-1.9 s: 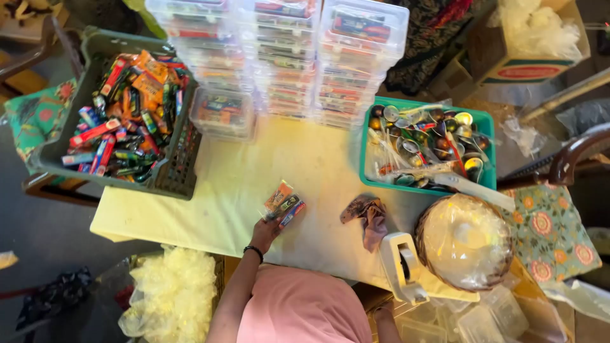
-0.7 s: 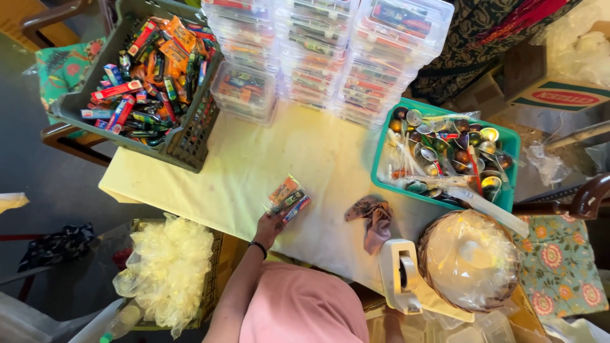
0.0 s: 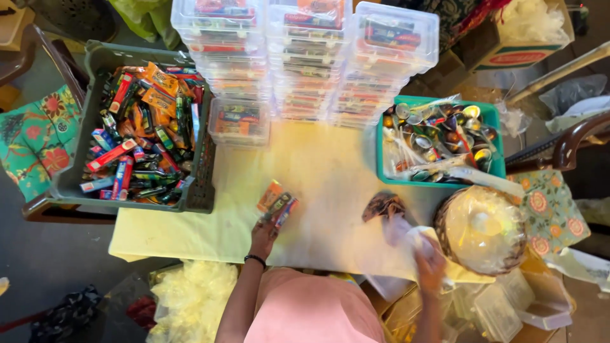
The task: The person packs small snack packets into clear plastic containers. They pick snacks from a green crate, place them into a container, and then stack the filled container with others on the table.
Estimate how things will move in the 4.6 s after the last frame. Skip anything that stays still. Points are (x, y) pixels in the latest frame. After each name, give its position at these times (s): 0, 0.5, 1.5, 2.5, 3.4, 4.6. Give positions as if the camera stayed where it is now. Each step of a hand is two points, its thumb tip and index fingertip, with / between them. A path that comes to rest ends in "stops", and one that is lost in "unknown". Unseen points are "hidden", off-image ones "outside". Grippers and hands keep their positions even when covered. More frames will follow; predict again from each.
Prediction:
clear pouch of assorted packets: (277, 205) (249, 209) stops
clear lidded plastic container: (405, 250) (292, 221) (308, 210) (280, 230) (276, 222) (298, 201)
left hand: (275, 219)/(271, 216) (246, 222)/(245, 218) stops
right hand: (415, 249)/(419, 236) (319, 215)/(325, 215) (323, 216)/(326, 210) (277, 234)/(266, 220) (290, 222)/(286, 207) (291, 201)/(288, 186)

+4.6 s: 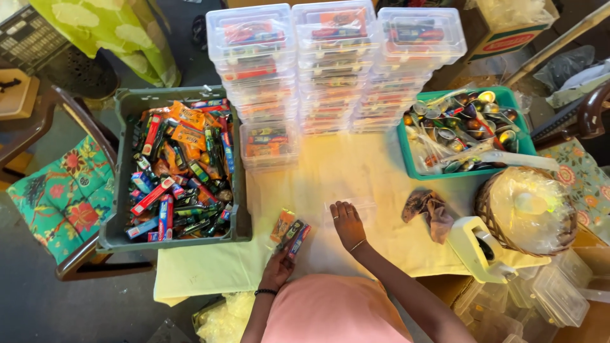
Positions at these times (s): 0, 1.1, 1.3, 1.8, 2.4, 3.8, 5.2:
clear pouch of assorted packets: (290, 233) (288, 234) (288, 235) (291, 235) (292, 237) (341, 215) (347, 211)
clear lidded plastic container: (345, 216) (344, 213) (343, 212) (343, 204) (353, 212) (335, 210) (341, 209)
left hand: (286, 248)/(286, 245) (283, 247)/(284, 246) (285, 248)/(284, 246) (286, 248)/(286, 247) (287, 249)/(286, 247) (331, 227)/(328, 224) (309, 210)/(302, 201)
right hand: (338, 217)/(333, 204) (348, 231)/(332, 220) (347, 232)/(330, 220) (342, 222)/(322, 209) (378, 201)/(381, 195) (354, 210)/(352, 204) (370, 242)/(361, 221)

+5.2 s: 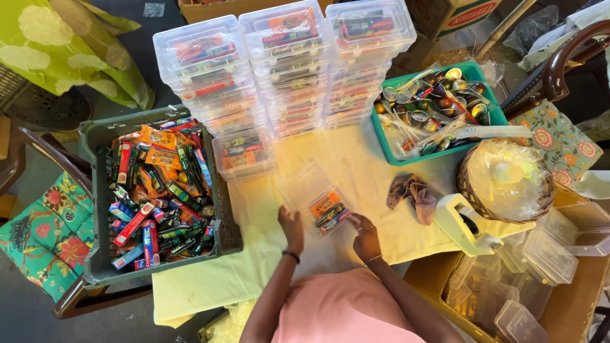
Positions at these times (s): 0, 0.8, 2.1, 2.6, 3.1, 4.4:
clear pouch of assorted packets: (329, 211) (328, 210) (248, 143) (242, 148) stops
clear lidded plastic container: (327, 208) (327, 209) (246, 145) (242, 150) stops
left hand: (297, 213)/(289, 205) (330, 237)/(326, 212) (253, 180)/(247, 160) (276, 178)/(278, 150) (213, 185)/(198, 180) (200, 201)/(188, 184)
right hand: (361, 235)/(349, 217) (351, 221)/(345, 207) (310, 187)/(300, 179) (374, 235)/(368, 229) (378, 233)/(373, 230) (377, 236)/(373, 232)

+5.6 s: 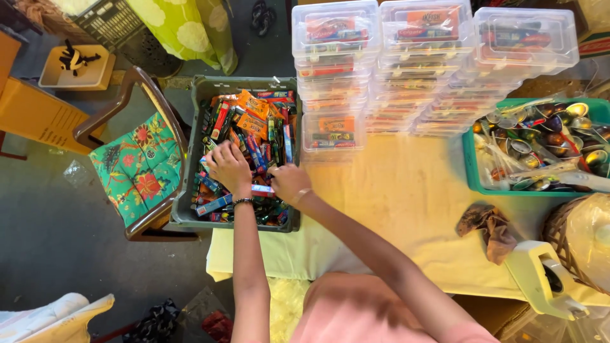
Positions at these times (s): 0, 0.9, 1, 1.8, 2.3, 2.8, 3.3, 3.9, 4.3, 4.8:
small black packet: (274, 171) (399, 188) (398, 190) (399, 198) stops
small red and blue box: hidden hidden (261, 155) (294, 164) (426, 171) (409, 214) stops
small orange sachet: hidden hidden hidden (255, 123) (255, 123) (255, 123) (275, 154) (374, 168) (374, 187) (377, 193)
left hand: (238, 146)/(229, 141) (262, 145)/(245, 141) (273, 152)/(253, 141) (293, 168)/(290, 157) (265, 151)/(254, 144) (252, 149)/(237, 140) (259, 159)/(258, 153) (257, 145)/(267, 144) (267, 150)/(267, 159) (268, 146)/(264, 156)
right hand: (273, 180)/(268, 172) (391, 201)/(390, 194) (390, 205)/(389, 198) (302, 167)/(301, 152) (434, 160)/(445, 157) (415, 204)/(428, 194) (400, 177)/(424, 158) (377, 178)/(382, 159) (359, 199)/(374, 180) (404, 229)/(416, 214)

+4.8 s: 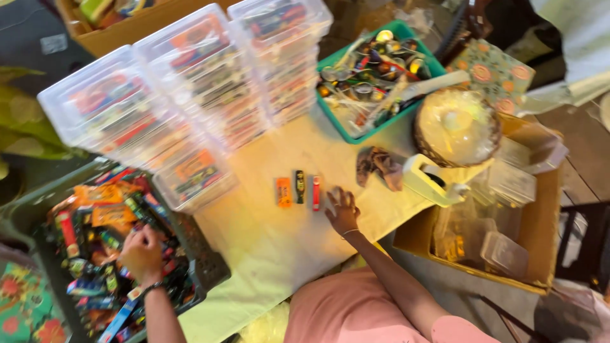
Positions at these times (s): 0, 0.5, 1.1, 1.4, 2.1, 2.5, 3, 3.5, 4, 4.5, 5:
small red and blue box: (315, 192) (315, 192) (315, 192) (315, 192) (315, 192) (315, 192) (315, 192) (320, 200) (341, 197) (359, 203) (352, 171)
small clear plastic bag: hidden (471, 120) (358, 159) (359, 173) (350, 185) (331, 196) (285, 227) hidden hidden hidden hidden
brown patterned cloth: (378, 167) (378, 167) (378, 167) (378, 167) (378, 167) (378, 167) (361, 167) (332, 193) (347, 182) (341, 185) (367, 154)
left hand: (147, 226)/(151, 236) (180, 277)/(193, 276) (359, 189)/(338, 179) (342, 176)/(343, 174) (337, 195)/(340, 192) (315, 206)/(317, 202) (299, 232)/(277, 231) (319, 220)/(319, 208) (343, 201)/(348, 203) (358, 201)/(354, 206) (320, 193)/(310, 191)
right hand: (325, 210)/(326, 191) (449, 134)/(459, 122) (389, 160)/(384, 161) (377, 170)/(371, 169) (359, 171)/(357, 174) (362, 189)/(359, 193) (358, 172)/(355, 164) (336, 197)/(328, 192) (351, 172)/(350, 176) (337, 171)/(337, 177) (372, 145)/(362, 142)

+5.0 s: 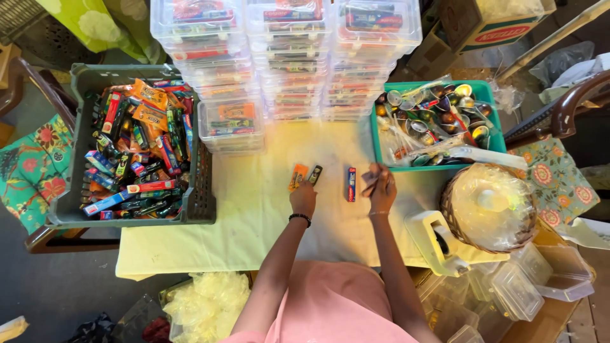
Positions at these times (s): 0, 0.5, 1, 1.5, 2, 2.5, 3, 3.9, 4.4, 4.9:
small black packet: (314, 177) (334, 220) (325, 190) stops
small red and blue box: (351, 184) (351, 184) (351, 184) (351, 184) (351, 184) (351, 184) (351, 184) (355, 190) (344, 205) (321, 231)
small orange sachet: (298, 176) (298, 176) (298, 180) (308, 186) (333, 229) (340, 185) stops
small clear plastic bag: hidden hidden hidden hidden hidden hidden (336, 186) (274, 200) (280, 188) (278, 201)
brown patterned cloth: (375, 178) (343, 217) (387, 215) (374, 212) (338, 227) (400, 204) (404, 199) stops
left hand: (317, 192)/(309, 185) (336, 224)/(337, 225) (303, 188)/(297, 186) (307, 192)/(303, 194) (333, 233)/(325, 223) (333, 196)/(324, 183) (341, 231)/(341, 201) (289, 215)/(276, 192) (300, 218)/(294, 206) (299, 216)/(295, 215)
right hand: (383, 171)/(376, 165) (335, 206)/(335, 206) (403, 202)/(390, 204) (387, 201)/(373, 205) (334, 211)/(336, 215) (388, 192)/(403, 178) (340, 193)/(328, 194) (358, 202)/(364, 198) (354, 219)/(354, 213) (337, 236)/(337, 231)

